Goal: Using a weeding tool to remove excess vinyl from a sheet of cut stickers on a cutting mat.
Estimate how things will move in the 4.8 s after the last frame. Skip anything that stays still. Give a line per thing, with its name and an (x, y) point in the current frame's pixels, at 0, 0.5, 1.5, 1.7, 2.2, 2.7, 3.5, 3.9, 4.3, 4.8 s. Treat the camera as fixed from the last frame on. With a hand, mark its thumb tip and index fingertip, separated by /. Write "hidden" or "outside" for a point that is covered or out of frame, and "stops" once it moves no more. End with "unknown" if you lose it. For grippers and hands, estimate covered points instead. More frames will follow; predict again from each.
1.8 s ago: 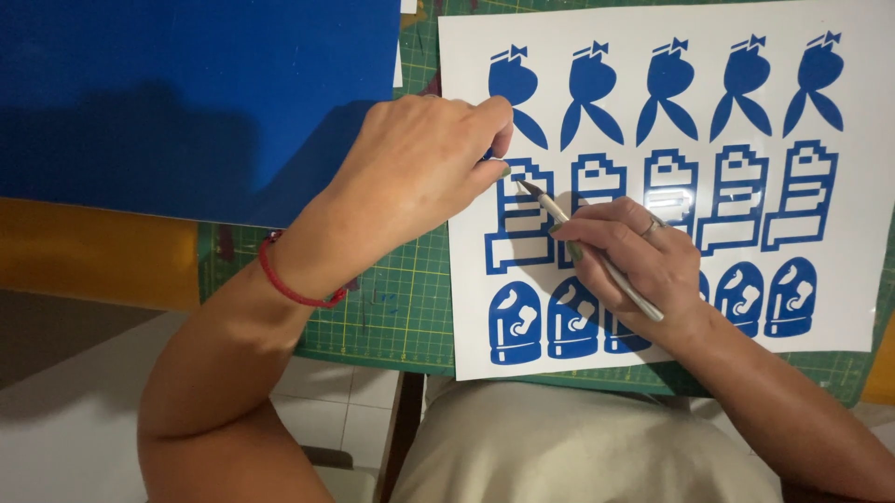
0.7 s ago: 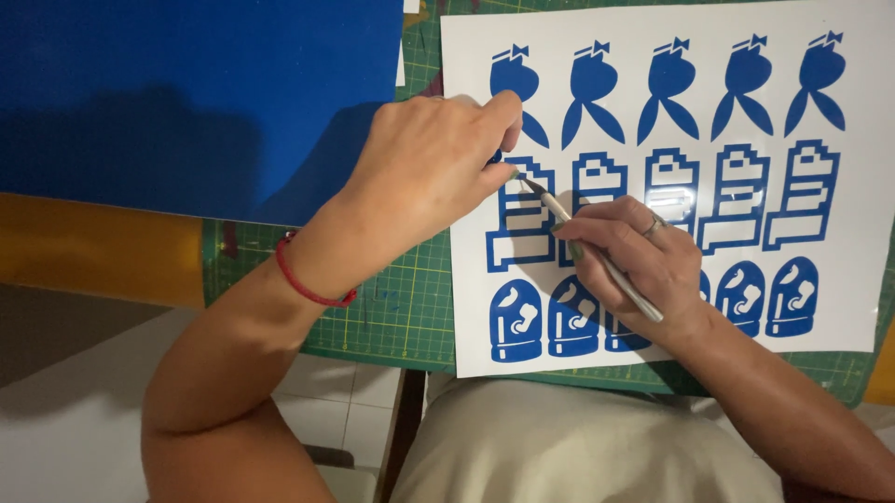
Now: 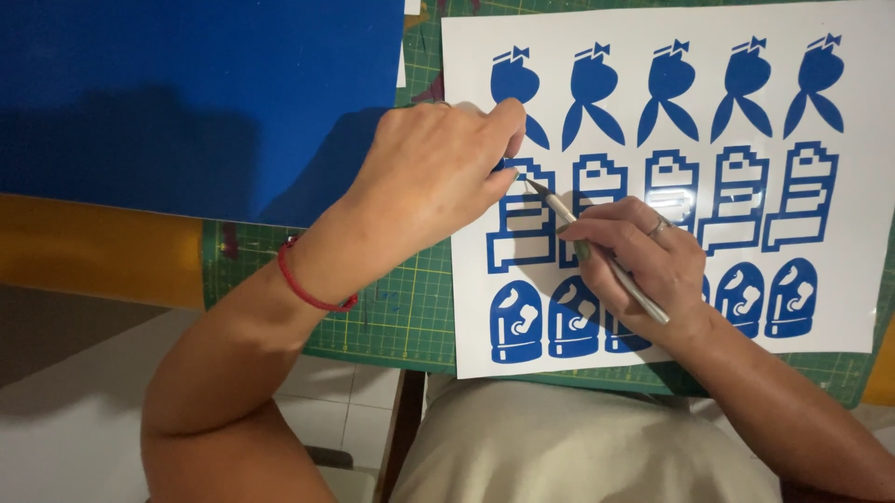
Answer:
silver craft knife: (594, 250) (575, 240) (625, 225) (615, 235) (610, 241) (609, 240) (607, 241) stops
left hand: (514, 165)/(498, 149) (503, 156)/(495, 145) (473, 219)/(504, 186) (449, 212)/(482, 193) (469, 231)/(510, 173) (471, 225)/(509, 173) (478, 230)/(511, 174) (480, 233)/(512, 175) (484, 239)/(514, 174) (485, 242)/(516, 181)
right hand: (588, 238)/(572, 230) (535, 238)/(545, 233) (616, 242)/(585, 215) (619, 228)/(582, 205) (598, 230)/(575, 219) (595, 230)/(573, 215) (594, 230)/(573, 219) (592, 229)/(569, 221) stops

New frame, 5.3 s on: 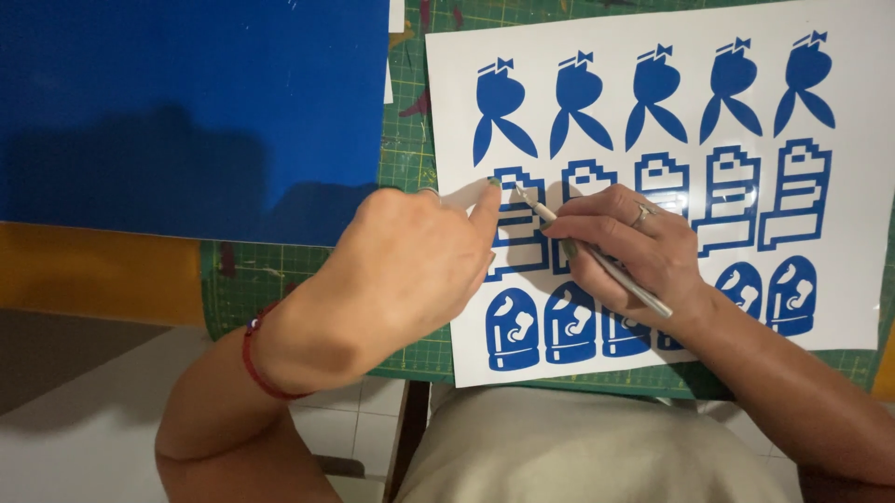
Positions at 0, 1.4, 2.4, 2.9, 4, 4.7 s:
silver craft knife: (590, 251) hidden outside outside outside (643, 16)
left hand: (459, 236)/(492, 178) (461, 227)/(491, 192) (504, 252)/(504, 189) (496, 222)/(498, 187) (483, 174)/(456, 195) (443, 153)/(429, 173)
right hand: (582, 233)/(557, 231) outside outside outside outside/(863, 281) (604, 86)/(610, 5)

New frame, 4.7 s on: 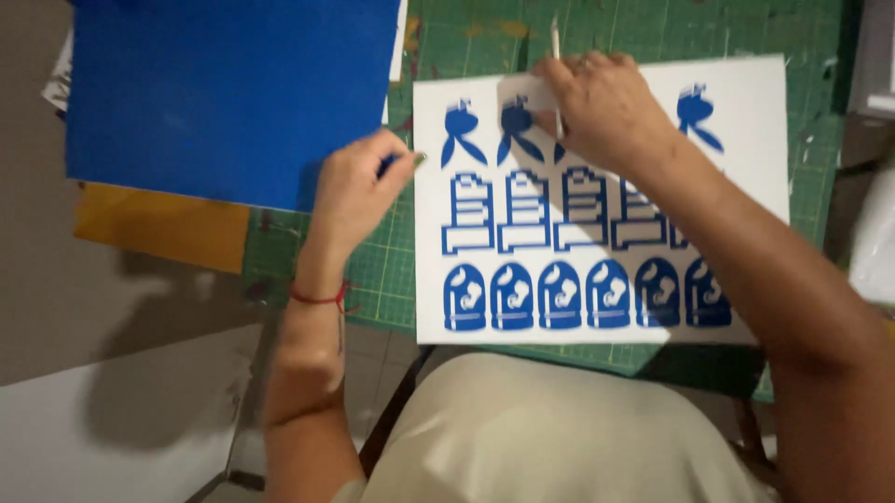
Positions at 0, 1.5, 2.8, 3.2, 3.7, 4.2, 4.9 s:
silver craft knife: (558, 77) (780, 412) (796, 359) (789, 356) (785, 354) stops
white sheet with blue vinyl stickers: (594, 207) (584, 182) stops
wad of blue vinyl scraps: (385, 165) (352, 138) hidden hidden hidden hidden hidden
left hand: (416, 158)/(405, 172) (376, 121)/(381, 124) (671, 321)/(655, 312) (645, 304)/(688, 292) (641, 313)/(687, 297) (656, 290)/(701, 276) (676, 316)/(701, 273)
right hand: (536, 122)/(536, 71) (797, 429)/(725, 406) (816, 350)/(788, 355) (806, 344)/(787, 351) (797, 340)/(777, 346) stops

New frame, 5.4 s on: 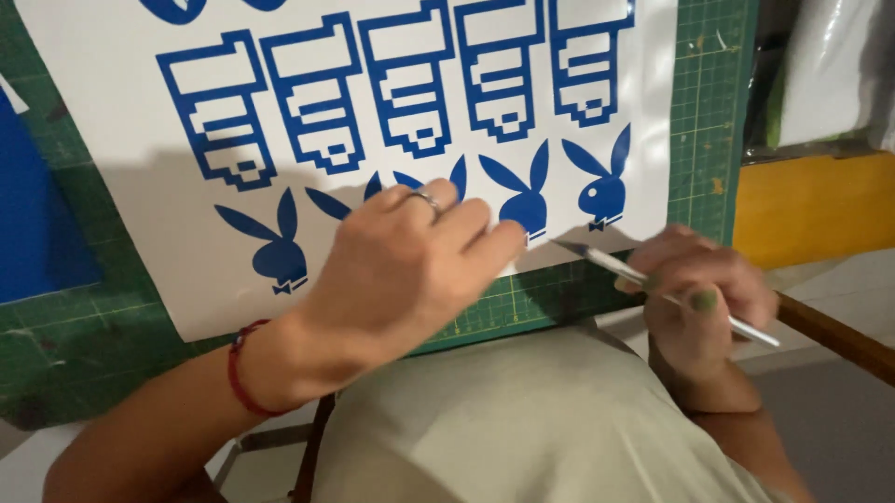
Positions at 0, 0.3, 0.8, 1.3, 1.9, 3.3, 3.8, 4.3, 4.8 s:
silver craft knife: (666, 292) (624, 259) (619, 257) (616, 256) (604, 294) (545, 277) (481, 292) (464, 273) (460, 274)
left hand: (490, 211)/(484, 244) (460, 210)/(463, 219) (481, 208)/(490, 211) (488, 213)/(500, 208) (474, 228)/(471, 246) (408, 227)/(400, 243) (294, 256)/(279, 321) (320, 263)/(319, 256) (335, 269)/(336, 248)
right hand: (692, 283)/(662, 291) (634, 241)/(611, 252) (623, 241)/(604, 250) (616, 244)/(597, 253) (615, 289)/(591, 291) (545, 264)/(529, 267) (484, 286)/(466, 281) (463, 261)/(446, 262) (458, 268)/(440, 269)

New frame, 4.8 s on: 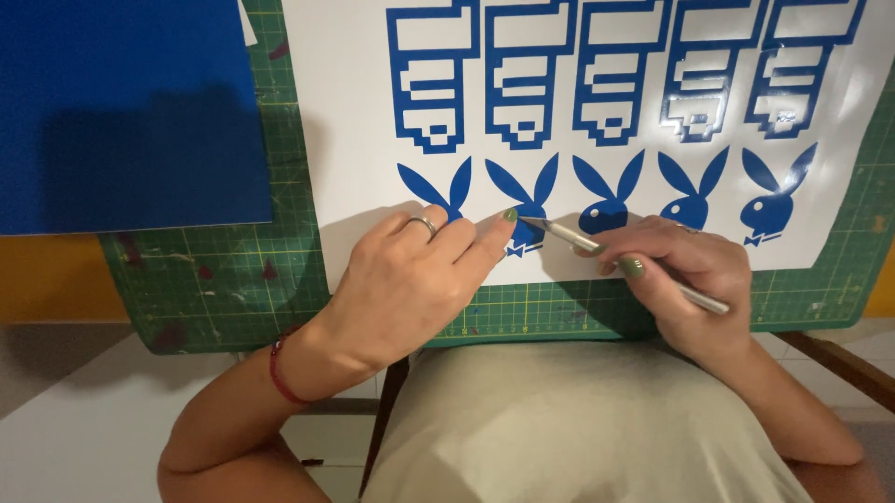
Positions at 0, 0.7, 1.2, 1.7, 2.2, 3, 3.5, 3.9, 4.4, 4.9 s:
silver craft knife: (625, 263) (627, 303) (546, 264) (534, 260) (543, 272) (825, 222) outside outside outside outside
wad of blue vinyl scraps: hidden hidden hidden hidden hidden hidden hidden (437, 115) (411, 94) (404, 90)
left hand: (496, 240)/(506, 219) (479, 244)/(478, 256) (383, 233)/(402, 243) (417, 239)/(419, 223) (425, 245)/(416, 244) (430, 251)/(441, 280) (586, 153)/(585, 175) (494, 68)/(492, 53) (464, 44)/(458, 42) (473, 56)/(442, 49)
right hand: (627, 256)/(600, 255) (640, 307)/(613, 297) (564, 268)/(528, 250) (550, 266)/(520, 247) (565, 281)/(528, 266) (892, 262)/(835, 233) outside outside outside outside

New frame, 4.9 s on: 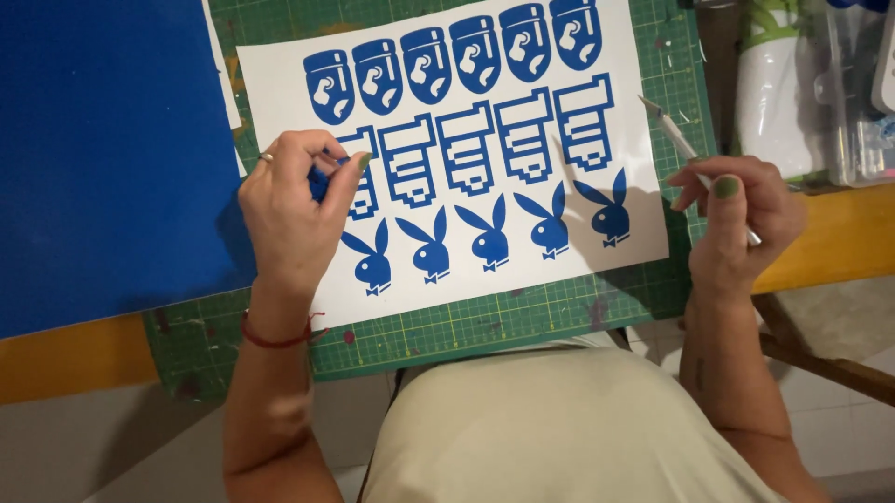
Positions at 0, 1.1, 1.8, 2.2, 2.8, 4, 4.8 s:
silver craft knife: (699, 169) (683, 178) (681, 177) (680, 179) (668, 63) (533, 111) outside
wad of blue vinyl scraps: (322, 177) (325, 182) (336, 149) (346, 145) (460, 186) (507, 137) (667, 31)
left hand: (363, 154)/(338, 152) (343, 152)/(356, 140) (349, 151)/(353, 114) (369, 170)/(352, 97) (466, 180)/(494, 164) (471, 163)/(512, 91) (473, 131)/(489, 111)
right hand: (724, 180)/(695, 164) (705, 186)/(675, 174) (703, 184)/(673, 174) (701, 187)/(676, 178) (666, 153)/(609, 104) (519, 150)/(514, 156) (673, 30)/(671, 21)

